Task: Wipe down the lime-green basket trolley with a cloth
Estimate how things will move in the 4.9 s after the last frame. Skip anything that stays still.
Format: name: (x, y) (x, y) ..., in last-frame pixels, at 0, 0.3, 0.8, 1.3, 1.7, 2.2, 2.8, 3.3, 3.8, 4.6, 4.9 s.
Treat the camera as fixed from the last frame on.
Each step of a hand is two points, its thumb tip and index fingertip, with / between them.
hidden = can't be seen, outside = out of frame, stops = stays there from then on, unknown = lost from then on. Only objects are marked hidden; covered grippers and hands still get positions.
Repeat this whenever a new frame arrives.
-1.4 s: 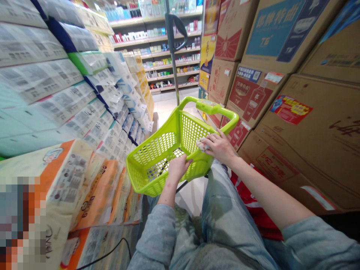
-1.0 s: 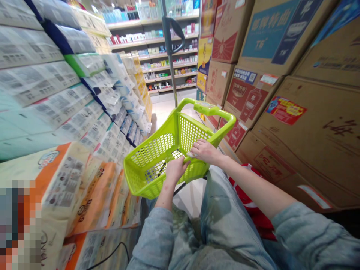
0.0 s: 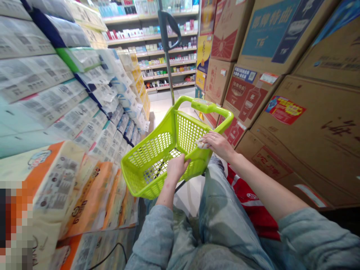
small whitish cloth: (200, 143) (194, 149) (202, 139) (202, 137) (184, 154) (191, 149) (177, 160) (205, 142) (203, 144) (205, 148) (192, 158)
left hand: (189, 160)/(184, 160) (189, 160)/(183, 159) (188, 161)/(184, 159) (173, 172)/(171, 169) (174, 171)/(173, 169) (175, 171)/(173, 170) (177, 170)/(174, 169) stops
right hand: (204, 144)/(201, 145) (196, 150)/(194, 150) (208, 143)/(204, 141) (206, 139)/(203, 139) (186, 155)/(185, 155) (194, 150)/(192, 150) (183, 162)/(180, 162) (206, 143)/(205, 139) (203, 144)/(202, 139) (206, 149)/(204, 148) (194, 159)/(191, 155)

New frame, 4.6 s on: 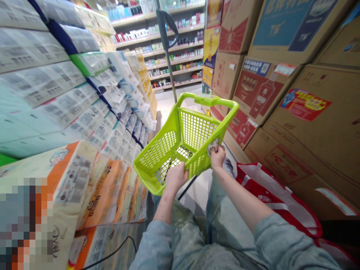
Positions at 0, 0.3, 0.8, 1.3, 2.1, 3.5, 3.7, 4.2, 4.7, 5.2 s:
small whitish cloth: (213, 147) (199, 157) (213, 151) (205, 152) (211, 151) (185, 166) (181, 173) (183, 162) (196, 149) (191, 160)
left hand: (186, 170)/(184, 169) (185, 170)/(183, 169) (185, 170)/(183, 169) (184, 169)/(182, 168) (184, 168)/(182, 167) (176, 179)/(175, 176) stops
right hand: (213, 148)/(211, 147) (200, 158)/(198, 154) (214, 151)/(212, 149) (206, 152)/(206, 154) (211, 149)/(210, 150) (186, 167)/(184, 167) (183, 172)/(180, 169) (186, 164)/(180, 158) (199, 152)/(195, 147) (192, 161)/(191, 159)

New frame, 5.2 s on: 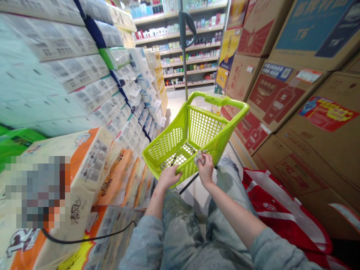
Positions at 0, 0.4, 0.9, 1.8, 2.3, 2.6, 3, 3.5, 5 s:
small whitish cloth: (200, 157) (216, 145) (210, 148) (197, 161) (199, 151) (185, 164) (200, 150) (175, 170) (210, 155)
left hand: (181, 173)/(180, 171) (181, 174)/(180, 172) (181, 174)/(180, 172) (182, 174)/(181, 172) (182, 173)/(181, 172) (182, 173)/(180, 168) (179, 176)/(176, 174) (178, 176)/(171, 177) (178, 176)/(171, 178)
right hand: (201, 159)/(200, 156) (216, 146)/(218, 143) (213, 147)/(210, 144) (199, 162)/(197, 158) (201, 152)/(197, 146) (188, 166)/(182, 160) (203, 151)/(198, 147) (178, 174)/(171, 169) (211, 152)/(210, 152)

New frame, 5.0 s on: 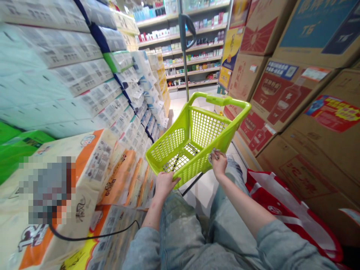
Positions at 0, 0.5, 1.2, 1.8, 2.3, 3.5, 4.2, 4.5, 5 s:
small whitish cloth: (212, 156) (205, 160) (200, 165) (196, 169) (197, 170) (191, 174) (188, 176) (192, 164) (188, 168)
right hand: (213, 153)/(212, 153) (206, 158)/(204, 158) (201, 163)/(198, 162) (196, 169)/(195, 168) (197, 168)/(197, 166) (192, 174)/(191, 169) (190, 175)/(188, 172) (193, 166)/(192, 163) (192, 170)/(188, 167)

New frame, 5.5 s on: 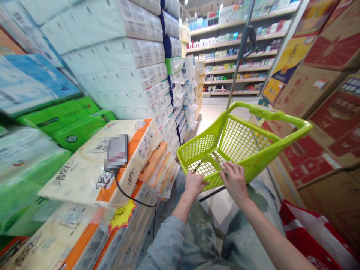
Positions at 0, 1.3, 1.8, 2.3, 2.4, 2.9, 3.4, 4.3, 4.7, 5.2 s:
small whitish cloth: (223, 167) (231, 164) (220, 169) (236, 156) (236, 153) (231, 167) (241, 159) (248, 173) (248, 188) (245, 192)
left hand: (208, 184)/(202, 181) (209, 185)/(203, 184) (217, 184)/(211, 184) (229, 189)/(221, 185) (227, 191)/(219, 184) (224, 191)/(219, 185) (231, 191)/(228, 187) (235, 191)/(232, 187) (236, 190)/(232, 186) (235, 189)/(238, 177)
right hand: (223, 170)/(221, 163) (232, 167)/(229, 164) (225, 172)/(221, 169) (239, 156)/(235, 155) (239, 155)/(235, 155) (234, 170)/(228, 168) (241, 163)/(235, 160) (250, 172)/(244, 171) (251, 185)/(244, 180) (249, 195)/(243, 190)

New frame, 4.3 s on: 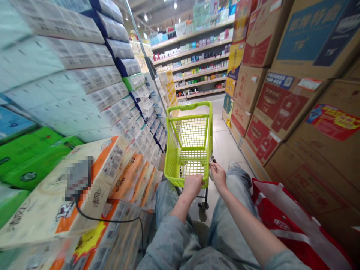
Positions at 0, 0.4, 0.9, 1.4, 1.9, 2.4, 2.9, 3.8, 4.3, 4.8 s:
small whitish cloth: (211, 165) (211, 179) (210, 183) (210, 182) (218, 178) (220, 172) stops
left hand: (204, 184)/(201, 181) (204, 183)/(201, 180) (203, 182)/(204, 171) (190, 181)/(186, 181) (198, 180)/(195, 181) (197, 178)/(195, 178) (197, 178)/(195, 179) (197, 178)/(195, 179) (197, 178)/(195, 179) (194, 177)/(194, 172)
right hand: (211, 164)/(208, 164) (212, 175)/(208, 173) (212, 184)/(208, 182) (206, 180)/(205, 179) (217, 177)/(216, 176) (219, 172)/(219, 170) (215, 174)/(214, 174) (215, 172)/(215, 173) unknown

